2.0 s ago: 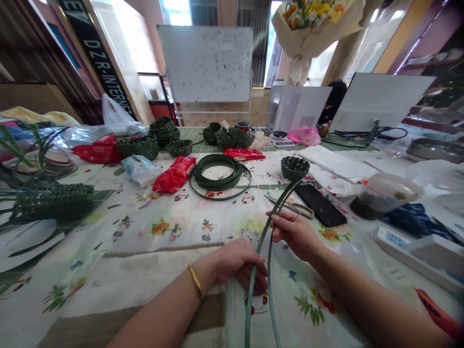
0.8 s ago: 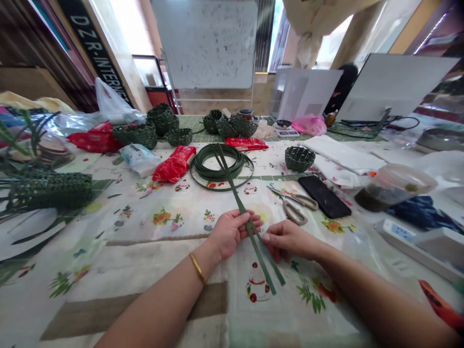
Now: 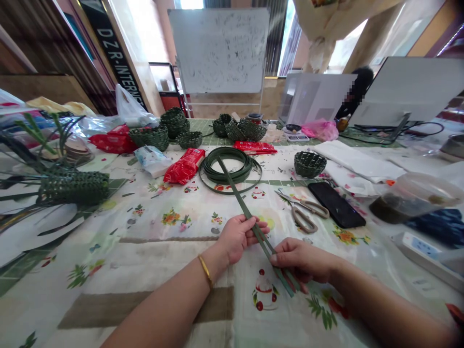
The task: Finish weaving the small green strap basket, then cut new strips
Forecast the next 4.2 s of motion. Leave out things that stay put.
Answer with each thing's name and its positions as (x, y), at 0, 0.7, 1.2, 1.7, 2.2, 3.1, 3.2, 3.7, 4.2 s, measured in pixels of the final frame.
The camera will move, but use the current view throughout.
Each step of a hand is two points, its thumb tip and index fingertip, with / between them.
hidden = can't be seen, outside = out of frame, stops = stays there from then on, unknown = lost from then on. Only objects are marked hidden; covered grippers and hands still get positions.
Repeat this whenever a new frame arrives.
pair of narrow green strips: (254, 226) (255, 230) (255, 231) (258, 216) (285, 179) (304, 187) (302, 189) (294, 187) (302, 188)
long wide green strap: (245, 189) (245, 189) (245, 189) (245, 189) (243, 190) (235, 214) (235, 218) (235, 231) (209, 224)
left hand: (256, 218)/(256, 219) (255, 217)/(256, 217) (255, 218)/(256, 217) (243, 211)/(245, 209) (226, 197)/(227, 189) (255, 231)/(258, 228) (260, 235)/(262, 229) (206, 189)/(183, 170) (113, 179)/(112, 179)
right hand: (268, 262)/(287, 273) (267, 275)/(278, 281) (267, 274)/(280, 279) (267, 254)/(280, 263) (284, 211)/(287, 220) (281, 215)/(275, 223) (278, 219)/(272, 224) (275, 218)/(274, 227) (283, 212)/(282, 217)

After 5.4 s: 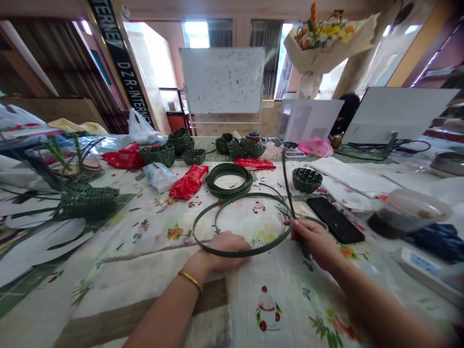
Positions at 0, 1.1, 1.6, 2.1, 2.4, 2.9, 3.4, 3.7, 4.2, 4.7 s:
pair of narrow green strips: (289, 196) (280, 201) (345, 172) (276, 198) (281, 204) (281, 202) (284, 192) (282, 190) (272, 212) (272, 212)
long wide green strap: (232, 254) (239, 221) (259, 235) (259, 237) (259, 247) (239, 233) (243, 278) (237, 270) (233, 281) (226, 254)
left hand: (246, 256)/(246, 260) (163, 195)/(166, 195) (165, 200)/(162, 204) (179, 206)/(181, 210) (193, 205)/(194, 210) (182, 201)/(187, 200) (184, 202)/(188, 203) (185, 204)/(190, 204) (188, 208)/(186, 207) (266, 305)/(277, 264)
right hand: (291, 221)/(286, 229) (303, 217)/(299, 211) (345, 199)/(344, 196) (299, 222)/(290, 213) (290, 230)/(278, 225) (293, 227)/(283, 225) (302, 217)/(297, 216) (300, 217)/(297, 210) (290, 240)/(277, 237) (285, 235)/(276, 236)

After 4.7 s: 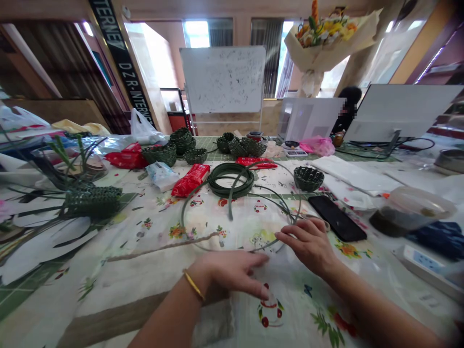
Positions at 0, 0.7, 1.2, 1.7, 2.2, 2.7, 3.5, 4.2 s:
long wide green strap: (228, 251) (228, 210) (216, 204) (221, 216) (228, 211) (226, 214) (225, 207) (219, 209)
left hand: (269, 301)/(279, 261) (212, 212)/(215, 208) (193, 196)/(196, 199) (201, 195)/(204, 204) (225, 203)/(227, 207) (226, 205)/(226, 209) (232, 208)/(233, 205) (218, 203)/(221, 205)
right hand: (286, 233)/(277, 234) (299, 220)/(293, 216) (297, 231)/(305, 233) (289, 240)/(287, 239) (285, 240)/(279, 241) (310, 211)/(307, 220) (271, 248)/(273, 249) (284, 241)/(277, 231)

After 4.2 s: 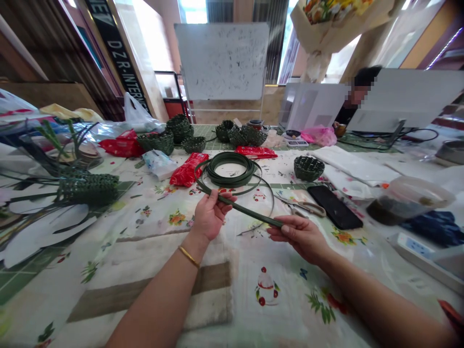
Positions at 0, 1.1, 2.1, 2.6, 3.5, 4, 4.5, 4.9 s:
long wide green strap: (218, 196) (206, 203) (238, 225) (258, 215) (294, 271) (250, 212) (178, 193) (167, 181)
left hand: (216, 191)/(220, 193) (186, 187)/(191, 188) (208, 186)/(214, 196) (210, 197)/(209, 204) (210, 190)/(211, 197) (199, 185)/(195, 186) (162, 177)/(164, 184) (179, 184)/(180, 185)
right hand: (283, 228)/(275, 219) (284, 241)/(292, 254) (305, 209)/(301, 207) (314, 202)/(309, 201) (310, 203)/(306, 202) (305, 210)/(302, 207) (313, 201)/(312, 201) (315, 195)/(311, 191)

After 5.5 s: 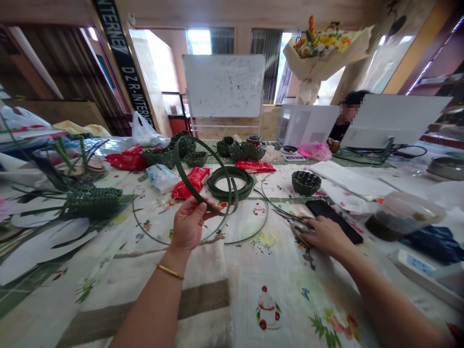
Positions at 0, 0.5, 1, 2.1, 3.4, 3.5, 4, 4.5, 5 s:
long wide green strap: (185, 179) (200, 213) (225, 224) (237, 211) (215, 203) stops
metal scissors: (299, 223) (306, 230) (293, 245) (287, 243) (276, 268) stops
left hand: (208, 203)/(206, 198) (182, 196)/(183, 194) (207, 199)/(208, 201) (265, 233)/(264, 229) (226, 210)/(223, 213) stops
right hand: (302, 231)/(302, 227) (305, 232)/(300, 230) (288, 249)/(279, 222) (272, 252)/(273, 232) (278, 290)/(261, 267) (278, 289)/(261, 266) (275, 288)/(262, 271) (273, 287)/(268, 280) (273, 288)/(264, 266)

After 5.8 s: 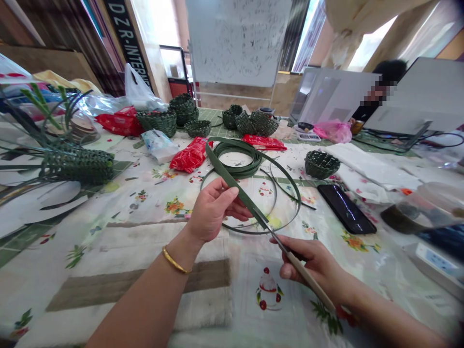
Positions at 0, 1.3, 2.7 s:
long wide green strap: (221, 170) (225, 168) (231, 168)
left hand: (241, 189)/(237, 192) (250, 194)/(243, 196) (261, 205)/(256, 205)

